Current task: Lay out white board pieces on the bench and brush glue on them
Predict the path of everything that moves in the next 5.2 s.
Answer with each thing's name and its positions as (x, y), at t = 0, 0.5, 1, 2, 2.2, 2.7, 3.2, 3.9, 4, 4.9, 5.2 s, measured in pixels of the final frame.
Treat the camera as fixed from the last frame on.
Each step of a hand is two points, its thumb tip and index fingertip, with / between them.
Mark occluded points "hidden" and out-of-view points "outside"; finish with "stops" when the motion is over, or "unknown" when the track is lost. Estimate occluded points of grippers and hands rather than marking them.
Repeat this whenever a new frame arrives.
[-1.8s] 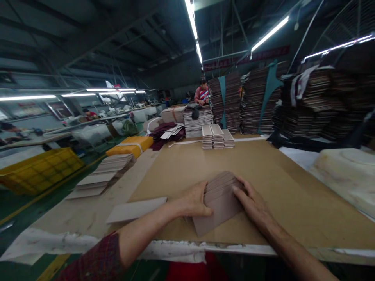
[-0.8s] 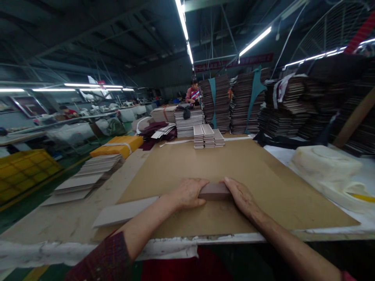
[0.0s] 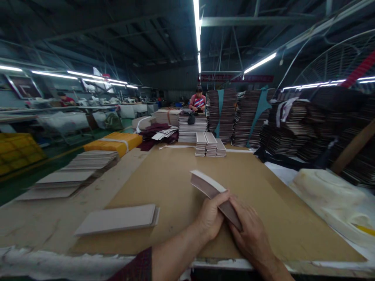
stack of white board pieces with brown backs: (216, 197) (217, 195) (219, 196) (209, 191) (215, 197) (224, 199) (223, 198) (220, 197) (220, 197) (216, 197) (215, 198)
white board piece: hidden hidden (223, 187) (288, 235) (285, 236) (280, 225) stops
white board piece: hidden hidden hidden hidden hidden (234, 199) (264, 202) (264, 208) stops
white board piece: hidden hidden hidden hidden hidden hidden hidden (229, 196) (229, 196) (254, 193) (255, 188)
left hand: (229, 195)/(228, 191) (230, 203)/(231, 192) (231, 203)/(231, 197) (215, 190)/(210, 177) (224, 199)/(221, 188) (233, 203)/(232, 195) unknown
right hand: (231, 215)/(230, 197) (239, 201)/(236, 198) (234, 205)/(238, 204) (299, 221)/(298, 221) (296, 222)/(297, 223) (238, 203)/(245, 215) (270, 193)/(274, 194) (232, 198)/(237, 205) (231, 197)/(238, 205) (249, 184)/(253, 187) (228, 194)/(234, 200)

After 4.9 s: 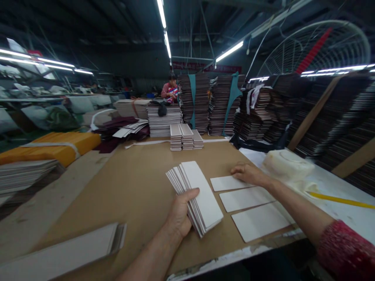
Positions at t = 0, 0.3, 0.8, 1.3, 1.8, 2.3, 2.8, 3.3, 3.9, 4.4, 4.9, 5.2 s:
stack of white board pieces with brown backs: (196, 197) (194, 198) (191, 198) (192, 195) (193, 202) (190, 195) (186, 193) (186, 192) (187, 200) (193, 198) (189, 196) (185, 195)
white board piece: (233, 183) (239, 189) stops
white board piece: hidden (204, 195) (226, 164) (221, 171) (228, 174) stops
white board piece: hidden hidden hidden hidden (204, 179) (217, 157) (213, 162) (215, 163) (220, 165) stops
white board piece: hidden hidden hidden hidden hidden hidden hidden hidden (201, 180) (215, 153) (207, 156) (213, 159)
left hand: (200, 192)/(202, 186) (204, 196)/(203, 187) (194, 189)/(197, 183) (197, 191)/(196, 185) (197, 187)/(199, 185) (190, 187)/(191, 182) (189, 186)/(188, 180) (189, 186)/(188, 179) (192, 182)/(193, 182) (190, 185)/(192, 183) (190, 183)/(188, 179) (189, 182)/(188, 179)
right hand: (228, 175)/(231, 176) (207, 192)/(214, 195) (225, 155)/(229, 158) (215, 163)/(218, 168) (209, 172)/(212, 175) (217, 153)/(219, 154) (213, 160)/(211, 156) (211, 171)/(209, 163) (204, 172)/(209, 180) (214, 149)/(216, 149) (205, 153)/(207, 155) (198, 182)/(205, 189)

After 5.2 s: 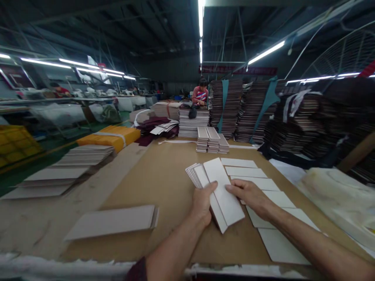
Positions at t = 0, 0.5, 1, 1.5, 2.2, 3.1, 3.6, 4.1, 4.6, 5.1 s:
stack of white board pieces with brown backs: (212, 195) outside outside outside outside outside outside (172, 279) (164, 271) (172, 253)
white board piece: (224, 191) (218, 240) (209, 246) (223, 251) stops
white board piece: hidden hidden hidden (208, 201) (214, 218) stops
white board piece: hidden hidden hidden hidden outside (209, 194) stops
white board piece: hidden hidden hidden hidden hidden hidden (182, 270) (208, 176) (206, 180) (206, 180)
left hand: (217, 184)/(216, 180) (172, 268)/(177, 251) unknown
right hand: (227, 185)/(232, 194) (215, 230)/(210, 231) (213, 236)/(207, 234) (214, 213)/(218, 217) (196, 242)/(199, 252) (207, 191)/(204, 191) (192, 219)/(196, 228) (208, 169)/(208, 171) (195, 185)/(199, 192) (207, 170)/(207, 173)

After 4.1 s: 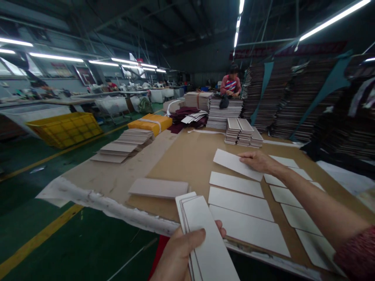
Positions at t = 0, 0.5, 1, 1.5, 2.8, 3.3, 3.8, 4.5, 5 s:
stack of white board pieces with brown backs: (205, 238) (200, 229) (206, 219) (198, 207) (203, 205) (194, 194) (190, 220) (138, 239) (132, 224)
small stack of grey-brown boards: (159, 188) (159, 188) (159, 188) (159, 188) (159, 188) (159, 188) (159, 188) (159, 193) (145, 194)
white board piece: (237, 165) (212, 182) stops
white board piece: hidden hidden (235, 159) (234, 156) (215, 170) stops
white board piece: hidden hidden hidden hidden (221, 203) (235, 146) (229, 154) stops
white board piece: hidden hidden hidden hidden hidden hidden hidden (144, 237) (137, 223)
left hand: (206, 228)/(213, 221) (206, 209)/(201, 197) (209, 204)/(209, 198) (205, 198)/(206, 201) (210, 185)/(213, 183) (197, 190)/(196, 190) (189, 230)/(197, 221) (134, 216)/(143, 208) (127, 203)/(132, 197)
right hand: (238, 159)/(237, 160) (225, 170)/(228, 178) (238, 158)/(237, 162) (231, 153)/(234, 155) (223, 191)/(235, 203) (232, 141)/(236, 143) (212, 161)/(209, 159) (188, 202)/(178, 186) (164, 208)/(163, 194)

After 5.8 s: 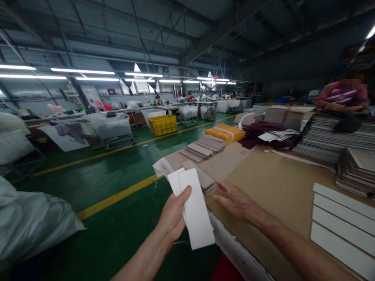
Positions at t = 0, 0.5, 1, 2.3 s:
white board piece: (197, 208) (282, 207) (262, 208) (260, 211)
white board piece: hidden (235, 231) (250, 232) (253, 232)
left hand: (193, 188)/(194, 186) (228, 202)/(236, 202) (250, 215)/(242, 216) (262, 259)/(259, 236)
right hand: (213, 198)/(210, 187) (286, 196)/(278, 205) (256, 197)/(259, 203) (283, 225)/(276, 221)

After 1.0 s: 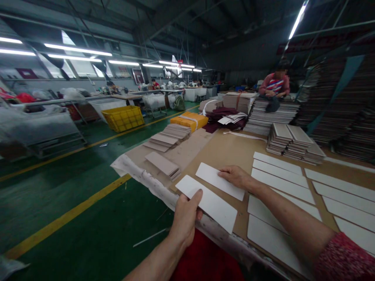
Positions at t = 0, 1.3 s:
left hand: (205, 188)/(202, 191) (218, 219)/(216, 203)
right hand: (215, 173)/(218, 178) (234, 190)/(230, 188)

